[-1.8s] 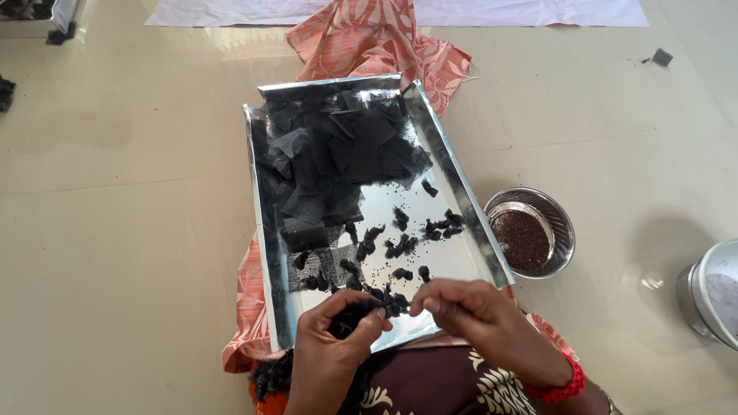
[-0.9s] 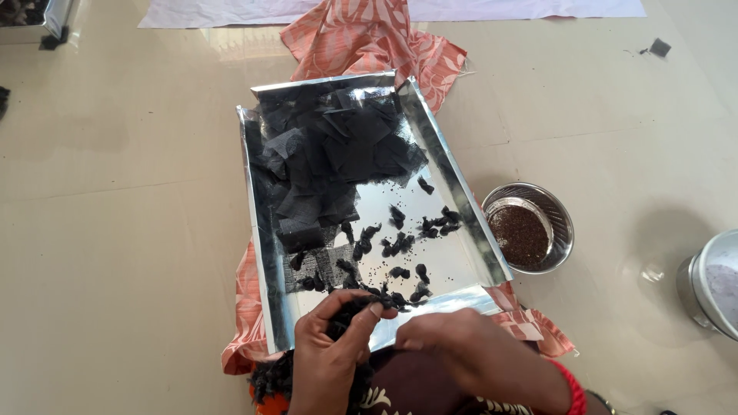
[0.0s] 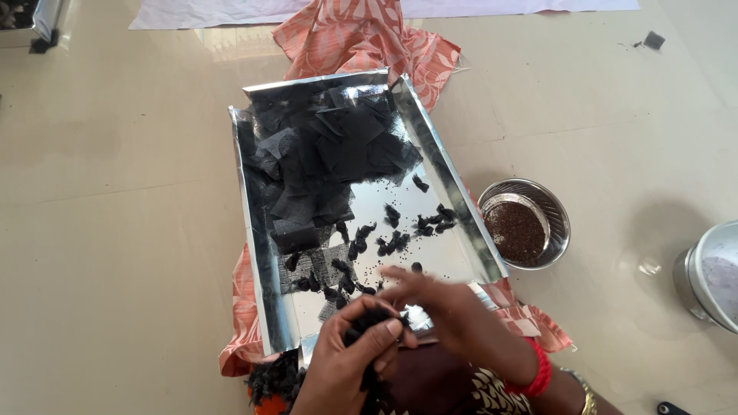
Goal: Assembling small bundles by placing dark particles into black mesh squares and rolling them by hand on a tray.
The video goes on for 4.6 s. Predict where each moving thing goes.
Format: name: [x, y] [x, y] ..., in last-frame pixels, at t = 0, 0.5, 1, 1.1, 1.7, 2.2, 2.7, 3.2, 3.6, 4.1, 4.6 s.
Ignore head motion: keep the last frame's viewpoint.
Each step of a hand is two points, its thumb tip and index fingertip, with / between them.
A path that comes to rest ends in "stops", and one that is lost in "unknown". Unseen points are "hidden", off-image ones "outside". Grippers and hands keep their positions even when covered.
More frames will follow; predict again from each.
garland of black mesh bundles: [367, 326] [356, 318] [351, 325] [346, 326] [357, 331] [358, 330] [343, 325] [350, 321] [348, 327] [334, 360] [374, 405]
left hand: [389, 321]/[392, 313] [372, 307]/[379, 300] [374, 317]/[381, 312] [365, 316]/[372, 312] [383, 323]/[391, 318] [381, 324]/[387, 317] [366, 310]/[375, 305] [369, 315]/[376, 304] [370, 320]/[374, 314] [369, 363]/[363, 355] [389, 411]/[392, 399]
right hand: [405, 327]/[388, 286] [403, 333]/[369, 319] [428, 328]/[402, 309] [482, 286]/[460, 278] [436, 323]/[407, 278] [419, 291]/[397, 263] [398, 340]/[361, 298] [397, 346]/[367, 326] [444, 304]/[413, 294] [559, 293]/[563, 300] [561, 307]/[536, 292]

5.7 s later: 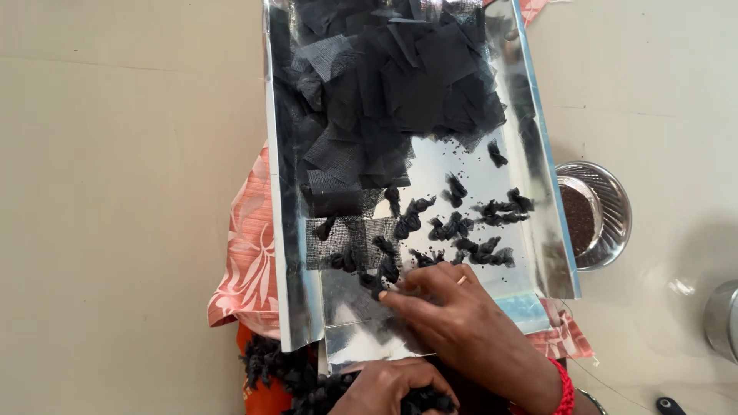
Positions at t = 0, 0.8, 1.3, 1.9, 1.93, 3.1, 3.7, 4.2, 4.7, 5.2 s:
garland of black mesh bundles: [417, 401] [419, 398] [383, 360] [379, 347] [379, 347] [371, 329] [378, 328] [381, 328] [373, 320] [386, 326]
small black mesh bundle: hidden hidden [445, 265] [445, 265] [445, 265] [436, 312] [420, 314] hidden hidden hidden
small black mesh bundle: hidden hidden hidden hidden hidden [493, 264] [493, 264] [493, 264] [482, 258] [441, 339]
left hand: [444, 410]/[443, 401] [450, 408]/[454, 402] [425, 358]/[429, 351] [417, 343]/[419, 343] [418, 343]/[419, 343] [409, 321]/[415, 312] [416, 320]/[416, 317] [415, 326]/[411, 329] [405, 314]/[408, 313] [428, 324]/[435, 321]
right hand: [404, 326]/[388, 292] [431, 294]/[420, 269] [469, 302]/[461, 288] [471, 280]/[462, 255] [468, 278]/[459, 254] [446, 315]/[439, 304] [435, 339]/[428, 316] [506, 271]/[494, 248] [497, 263]/[486, 255] [452, 338]/[445, 326]

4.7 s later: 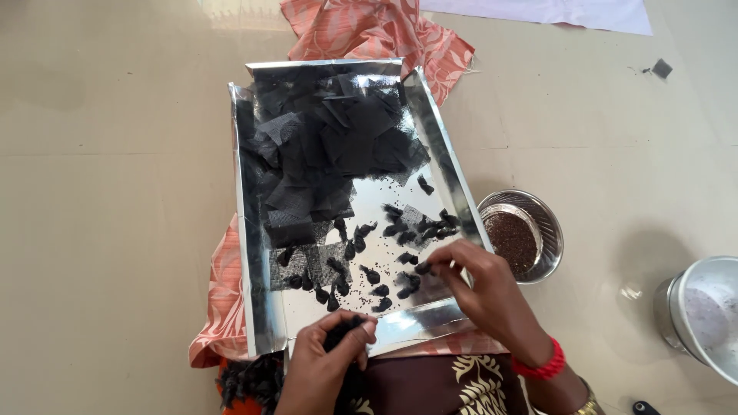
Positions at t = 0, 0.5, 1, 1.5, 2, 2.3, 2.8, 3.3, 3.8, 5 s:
garland of black mesh bundles: [344, 335] [352, 335] [345, 331] [338, 332] [343, 333] [337, 332] [353, 335] [334, 323] [321, 336] [337, 335]
small black mesh bundle: [423, 267] [389, 332] [379, 327] [376, 335] [376, 331] hidden hidden hidden hidden hidden
left hand: [370, 326]/[375, 327] [386, 328]/[394, 327] [375, 325]/[379, 320] [370, 331]/[369, 330] [370, 329]/[371, 327] [363, 323]/[364, 320] [369, 333]/[375, 322] [356, 314]/[363, 308] [349, 327]/[359, 323] [357, 331]/[369, 329]
right hand: [441, 273]/[431, 267] [401, 332]/[393, 321] [389, 331]/[390, 311] [393, 324]/[388, 328] [401, 309]/[387, 299] [407, 333]/[394, 336] [414, 309]/[407, 313] [383, 339]/[366, 297] [519, 287]/[506, 289] [401, 368]/[378, 336]

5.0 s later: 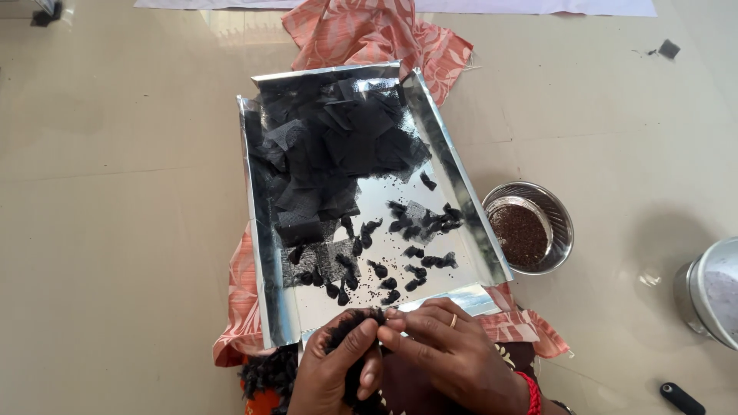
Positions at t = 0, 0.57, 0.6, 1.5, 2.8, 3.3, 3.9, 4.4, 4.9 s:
garland of black mesh bundles: [349, 329] [362, 343] [362, 343] [361, 339] [339, 341] [351, 324] [356, 312] [370, 315] [372, 306]
small black mesh bundle: [437, 262] [437, 262] [437, 262] [437, 262] [437, 262] [429, 251] [398, 267] [386, 291] [399, 275]
left hand: [368, 323]/[380, 321] [394, 339]/[391, 331] [394, 339]/[391, 331] [390, 337]/[395, 331] [375, 339]/[370, 338] [380, 321]/[384, 323] [383, 301]/[392, 305] [402, 312]/[404, 305] [400, 300]/[400, 295]
right hand: [412, 355]/[386, 324] [427, 310]/[448, 247] [427, 311]/[448, 248] [414, 350]/[380, 303] [533, 303]/[525, 295] [450, 260]/[445, 242] [438, 283]/[420, 276] [412, 311]/[405, 300] [419, 296]/[423, 277]

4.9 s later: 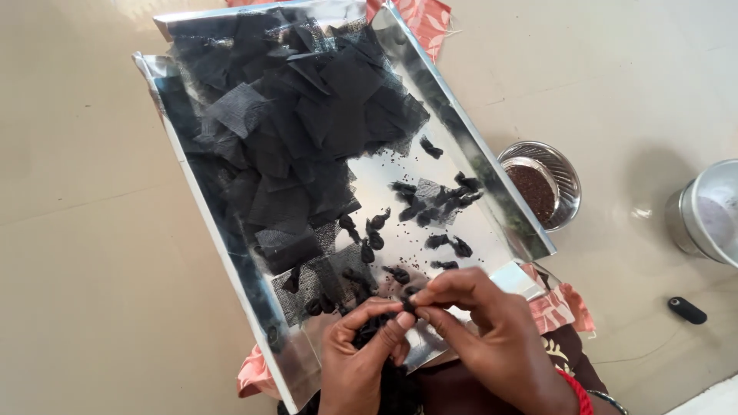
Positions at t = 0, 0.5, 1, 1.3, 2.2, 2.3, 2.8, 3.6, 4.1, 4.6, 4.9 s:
garland of black mesh bundles: [372, 331] [362, 330] [368, 333] [360, 331] [367, 332] [366, 330] [365, 339] [379, 293] [384, 306] [358, 294] [376, 300]
shiny metal tray: [338, 190] [338, 190] [338, 190] [338, 190] [338, 190] [338, 190] [322, 192] [344, 206] stops
small black mesh bundle: [408, 303] [396, 317] [408, 330] hidden hidden hidden hidden hidden hidden hidden hidden
left hand: [405, 319]/[404, 313] [394, 320]/[387, 320] [405, 331]/[399, 328] [396, 324]/[390, 327] [385, 323]/[383, 323] [384, 324]/[386, 319] [392, 329]/[390, 328] [401, 284]/[397, 281] [405, 300]/[402, 300] [389, 279]/[388, 279] [407, 292]/[405, 286]
right hand: [428, 315]/[431, 292] [417, 346]/[400, 298] [448, 283]/[439, 296] [456, 277]/[453, 296] [434, 308]/[416, 278] [448, 321]/[423, 281] [469, 210]/[462, 169] [428, 305]/[399, 263] [433, 305]/[422, 308] [448, 312]/[440, 322] [437, 325]/[419, 321]

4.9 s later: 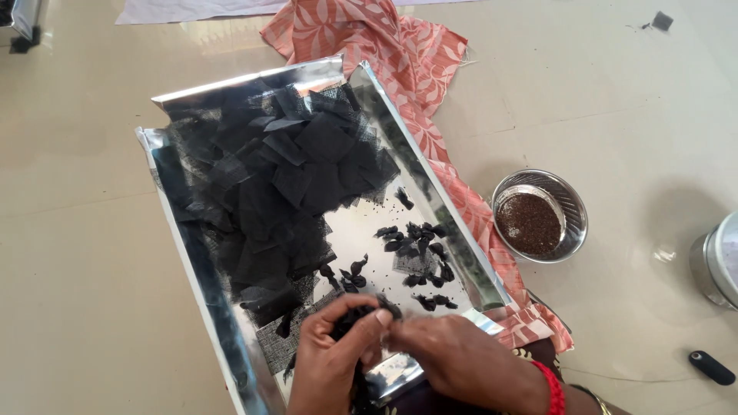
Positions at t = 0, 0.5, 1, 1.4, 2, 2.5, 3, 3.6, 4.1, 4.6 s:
garland of black mesh bundles: [353, 323] [367, 332] [367, 329] [356, 329] [333, 332] [362, 326] [359, 335] [357, 329] [361, 334] [358, 340]
left hand: [383, 317]/[383, 311] [383, 325]/[380, 318] [388, 320]/[387, 313] [383, 317]/[386, 312] [351, 313]/[356, 308] [385, 314]/[394, 310] [395, 327]/[395, 323] [384, 323]/[387, 317] [393, 327]/[389, 325] [389, 328]/[390, 319]
right hand: [414, 352]/[396, 346] [434, 301]/[415, 290] [462, 320]/[443, 337] [416, 322]/[375, 287] [510, 274]/[496, 273] [481, 310]/[446, 263] [423, 314]/[420, 314] [412, 351]/[404, 346] [433, 334]/[427, 342] [415, 330]/[375, 297]

